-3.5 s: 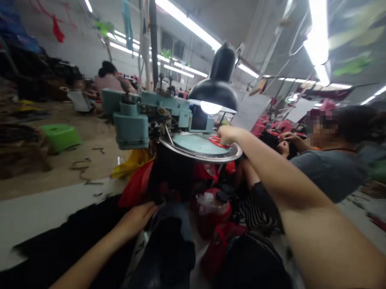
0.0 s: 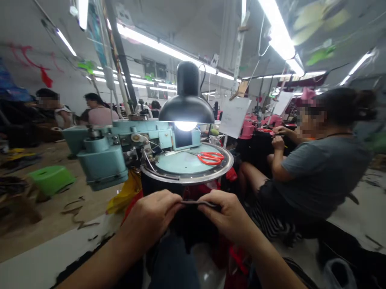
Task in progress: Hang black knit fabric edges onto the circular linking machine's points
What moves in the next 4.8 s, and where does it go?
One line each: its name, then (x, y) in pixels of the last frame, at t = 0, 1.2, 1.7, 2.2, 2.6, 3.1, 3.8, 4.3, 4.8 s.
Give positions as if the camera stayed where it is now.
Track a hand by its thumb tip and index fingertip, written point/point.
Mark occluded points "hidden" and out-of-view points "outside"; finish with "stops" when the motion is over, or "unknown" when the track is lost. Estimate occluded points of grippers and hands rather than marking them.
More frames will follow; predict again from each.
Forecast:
black knit fabric piece: (192, 225) (200, 224) (198, 209) (193, 207) (200, 210) (193, 213) (195, 210) stops
left hand: (181, 203)/(183, 203) (196, 203)/(203, 203) (205, 189)/(203, 187) (201, 188)/(198, 187) (201, 178)/(199, 182) (201, 178)/(196, 181) stops

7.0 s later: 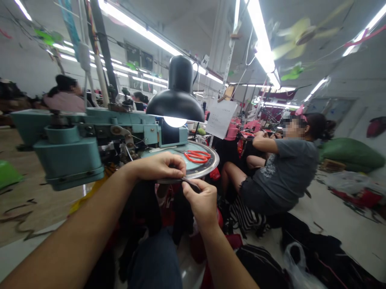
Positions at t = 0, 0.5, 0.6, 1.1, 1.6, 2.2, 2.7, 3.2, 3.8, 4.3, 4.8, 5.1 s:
black knit fabric piece: (181, 212) (183, 210) (184, 210) (187, 206) (201, 205) (184, 210) (195, 202) (187, 202) (183, 201) (183, 200) (180, 205) (176, 207)
left hand: (187, 176)/(181, 179) (186, 176)/(181, 178) (187, 176)/(181, 178) (186, 175)/(180, 176) (184, 177)/(179, 177) (180, 177)/(176, 176) (184, 177)/(186, 177) (184, 176)/(185, 178) (184, 178)/(185, 178) (180, 177)/(184, 177) (178, 181)/(174, 181) (177, 176)/(174, 177)
right hand: (185, 183)/(181, 183) (188, 183)/(186, 184) (191, 182)/(191, 184) (202, 181)/(200, 182) (217, 182)/(208, 184) (197, 181)/(194, 182) (217, 185)/(211, 189) (204, 181)/(200, 178) (198, 183)/(196, 190) (206, 181)/(205, 179) (203, 187)/(204, 187) (187, 183)/(188, 200)

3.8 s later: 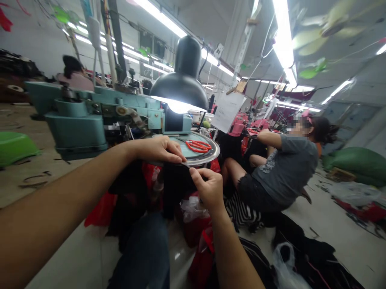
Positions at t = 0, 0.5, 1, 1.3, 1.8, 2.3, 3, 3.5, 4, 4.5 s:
black knit fabric piece: (178, 185) (178, 184) (174, 188) (170, 189) (170, 185) (178, 187) (172, 185) stops
left hand: (180, 164)/(182, 164) (177, 162)/(182, 164) (175, 166)/(171, 166) (174, 161)/(172, 162) (175, 161)/(172, 163) (178, 164)/(172, 163) (177, 162)/(172, 162) (180, 165)/(177, 163) stops
right hand: (194, 170)/(192, 177) (202, 169)/(201, 168) (198, 174)/(200, 174) (183, 168)/(182, 184) (192, 170)/(190, 169) (201, 168)/(201, 168) (193, 170)/(191, 169) (193, 171)/(192, 177) (193, 168)/(191, 171) (192, 169)/(193, 170)

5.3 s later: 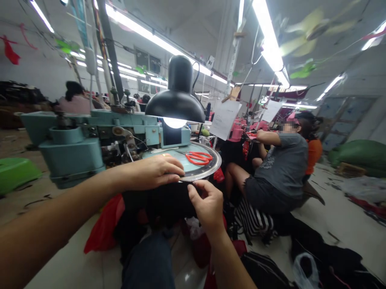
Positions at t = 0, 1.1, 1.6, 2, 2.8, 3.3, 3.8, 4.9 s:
black knit fabric piece: (168, 202) (170, 204) (172, 209) (169, 206) (165, 203) stops
left hand: (181, 179)/(184, 182) (180, 176)/(178, 176) (192, 181)/(188, 181) (194, 176)/(188, 177) stops
right hand: (192, 185)/(191, 185) (195, 182)/(193, 183) (199, 187)/(198, 184) (189, 183)/(186, 182) (187, 185)/(185, 181) (187, 185)/(185, 184) (186, 184)/(186, 183) (205, 199)/(206, 200)

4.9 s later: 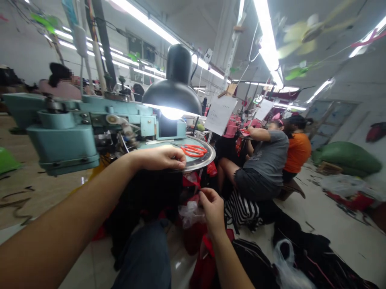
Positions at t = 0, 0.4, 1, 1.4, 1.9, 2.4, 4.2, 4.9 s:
black knit fabric piece: (157, 193) (151, 193) (150, 193) (151, 194) (150, 194) (151, 194) (142, 204) (142, 204)
black knit fabric piece: hidden hidden hidden hidden hidden hidden (230, 265) (177, 200)
left hand: (187, 167)/(180, 168) (185, 168)/(177, 170) (184, 168)/(178, 170) (184, 168)/(178, 169) (185, 168)/(178, 170) (185, 167)/(177, 169) (213, 258)/(217, 255) (181, 172)/(182, 175)
right hand: (198, 190)/(198, 191) (173, 172)/(173, 175) (177, 174)/(175, 176) (178, 175)/(176, 177) (177, 175)/(175, 177) (183, 179)/(181, 179) unknown

